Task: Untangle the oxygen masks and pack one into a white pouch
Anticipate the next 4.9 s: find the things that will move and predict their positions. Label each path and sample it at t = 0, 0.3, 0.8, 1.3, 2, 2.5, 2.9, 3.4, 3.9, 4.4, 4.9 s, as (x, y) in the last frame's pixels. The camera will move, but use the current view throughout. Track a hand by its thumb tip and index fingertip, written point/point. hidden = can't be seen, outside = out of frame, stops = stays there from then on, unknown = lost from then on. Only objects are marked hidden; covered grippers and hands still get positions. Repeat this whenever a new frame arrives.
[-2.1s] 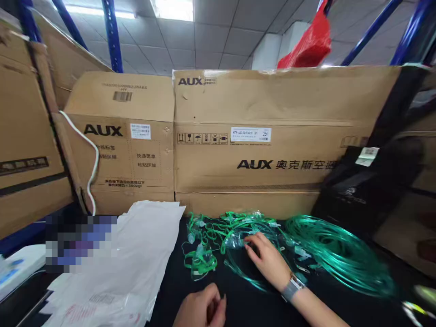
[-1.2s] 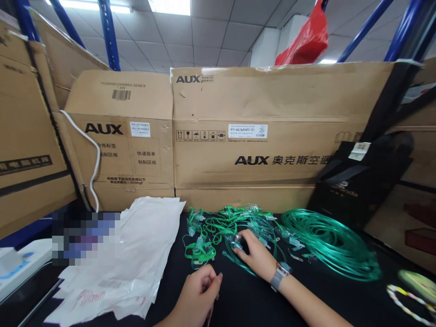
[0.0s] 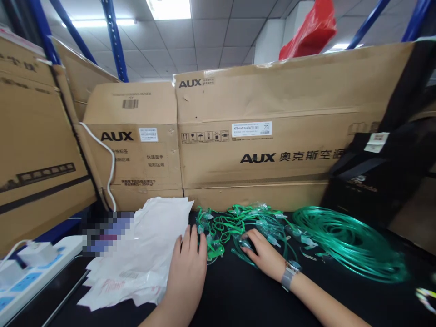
clear oxygen mask with green strap: (246, 243) (244, 241) (254, 233) (252, 229) (239, 271) (234, 274) (228, 271) (228, 268) (227, 270) (225, 261) (226, 259)
small silver metal nose clip: hidden hidden hidden hidden hidden hidden hidden hidden (275, 242) (234, 272) (231, 268)
left hand: (202, 252)/(206, 236) (229, 293)/(238, 271) (223, 279)/(232, 264) (218, 264)/(220, 258) (236, 277)/(232, 275) (241, 283)/(236, 268) (240, 287)/(228, 271) (237, 279)/(229, 268) (236, 277)/(229, 267) (224, 260)/(224, 260) (225, 259)/(224, 261)
right hand: (245, 246)/(241, 242) (244, 246)/(241, 242) (253, 235)/(246, 231) (250, 230)/(252, 222) (239, 237)/(244, 261) (235, 243)/(238, 264) (259, 237)/(263, 239) unknown

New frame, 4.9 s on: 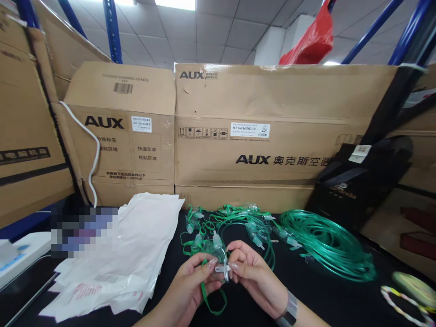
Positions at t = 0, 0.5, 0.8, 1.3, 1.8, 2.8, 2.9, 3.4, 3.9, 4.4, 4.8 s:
small silver metal nose clip: (223, 269) (216, 267) (221, 269) (229, 282) (231, 285) (226, 268) (225, 268) (226, 271) (226, 270) (226, 271) (230, 270)
left hand: (217, 260)/(216, 261) (216, 266)/(211, 261) (217, 267)/(212, 260) (225, 279)/(216, 257) (228, 284)/(221, 252) (217, 265)/(212, 252) (216, 265)/(212, 252) (222, 268)/(211, 259) (225, 269)/(211, 262) stops
right hand: (232, 265)/(230, 250) (223, 263)/(221, 268) (227, 257)/(213, 277) (228, 262)/(217, 273) (238, 271)/(231, 277) (235, 279)/(227, 268) (233, 280)/(227, 269) (228, 273)/(230, 273) (230, 267)/(234, 275) (232, 269)/(233, 275) (229, 275)/(232, 279)

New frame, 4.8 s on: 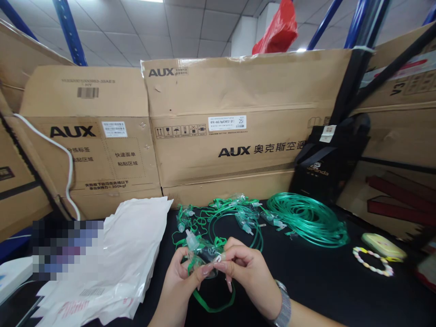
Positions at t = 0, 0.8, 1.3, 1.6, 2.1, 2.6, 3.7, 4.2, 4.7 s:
clear oxygen mask with green strap: (203, 254) (201, 255) (201, 255) (203, 257) (204, 260) (204, 259) (206, 265) (204, 259) (202, 258)
small silver metal nose clip: (217, 260) (220, 262) (217, 262) (219, 264) (218, 266) (218, 263) (220, 271) (217, 262) (217, 263)
left hand: (212, 260)/(199, 256) (220, 271)/(204, 252) (220, 269)/(206, 247) (222, 272)/(206, 249) (218, 274)/(200, 255) (219, 269)/(203, 252) (225, 274)/(213, 260) (217, 263)/(209, 250) (221, 268)/(210, 250)
right hand: (215, 264)/(218, 268) (218, 264)/(223, 266) (217, 264)/(223, 264) (219, 265)/(229, 266) (217, 270)/(222, 264) (219, 265)/(220, 262) (215, 254)/(224, 267) (219, 250)/(227, 271) (218, 254)/(226, 270)

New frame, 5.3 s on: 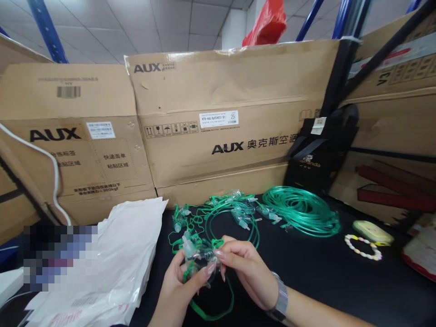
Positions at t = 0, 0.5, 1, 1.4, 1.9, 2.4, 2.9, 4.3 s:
left hand: (215, 263)/(206, 249) (215, 261)/(204, 251) (218, 270)/(206, 254) (219, 277)/(205, 254) (213, 262)/(204, 247) (214, 271)/(202, 254) (212, 268)/(202, 251) (215, 276)/(204, 255)
right hand: (216, 250)/(219, 271) (213, 250)/(217, 261) (214, 259)/(218, 259) (217, 268)/(220, 266) (215, 252)/(221, 262) (215, 252)/(218, 264) (215, 257)/(222, 269) (214, 252)/(220, 258)

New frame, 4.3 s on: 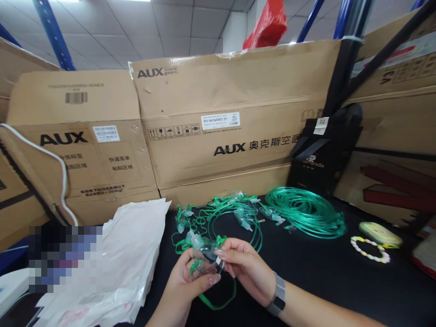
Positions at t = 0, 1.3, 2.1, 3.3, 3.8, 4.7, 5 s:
clear oxygen mask with green strap: (206, 255) (199, 258) (199, 258) (199, 258) (198, 258) (205, 292) (205, 290)
small silver metal nose clip: (219, 263) (214, 263) (212, 262) (212, 259) (213, 259) (211, 275) (211, 269)
left hand: (218, 276)/(207, 255) (216, 275)/(196, 258) (216, 269)/(205, 252) (207, 262)/(209, 274) (220, 269)/(208, 257) (210, 260)/(210, 275) (212, 263)/(208, 277)
right hand: (217, 252)/(223, 259) (215, 255)/(215, 262) (211, 261)/(219, 265) (211, 275)/(210, 259) (212, 267)/(214, 268) (213, 281)/(216, 275) (210, 274)/(213, 263)

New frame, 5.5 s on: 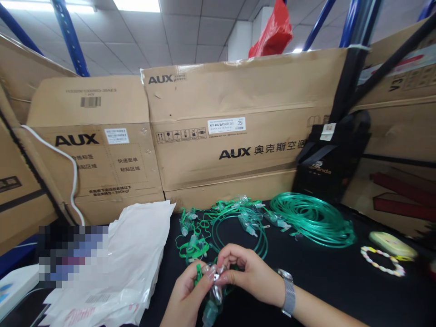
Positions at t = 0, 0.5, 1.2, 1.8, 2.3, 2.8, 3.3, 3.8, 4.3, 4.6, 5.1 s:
clear oxygen mask with green strap: (213, 295) (214, 294) (212, 295) (211, 296) (215, 301) (221, 300) (219, 302) (218, 300) (218, 297) (217, 299) (214, 299)
left hand: (214, 268)/(214, 281) (210, 265)/(214, 273) (209, 269)/(214, 282) (211, 271)/(212, 285) (215, 274)/(213, 291) (216, 272)/(216, 289) (216, 276)/(216, 291) (217, 273)/(217, 289) (211, 271)/(212, 288) (214, 272)/(217, 288) (214, 273)/(211, 290)
right hand: (216, 282)/(219, 268) (218, 284)/(222, 267) (216, 281)/(221, 266) (215, 282)/(214, 256) (219, 292)/(221, 281) (218, 288)/(223, 282) (216, 287)/(226, 290) (220, 289)/(227, 290) (220, 281)/(225, 283) (219, 280)/(227, 284) (213, 290)/(218, 288)

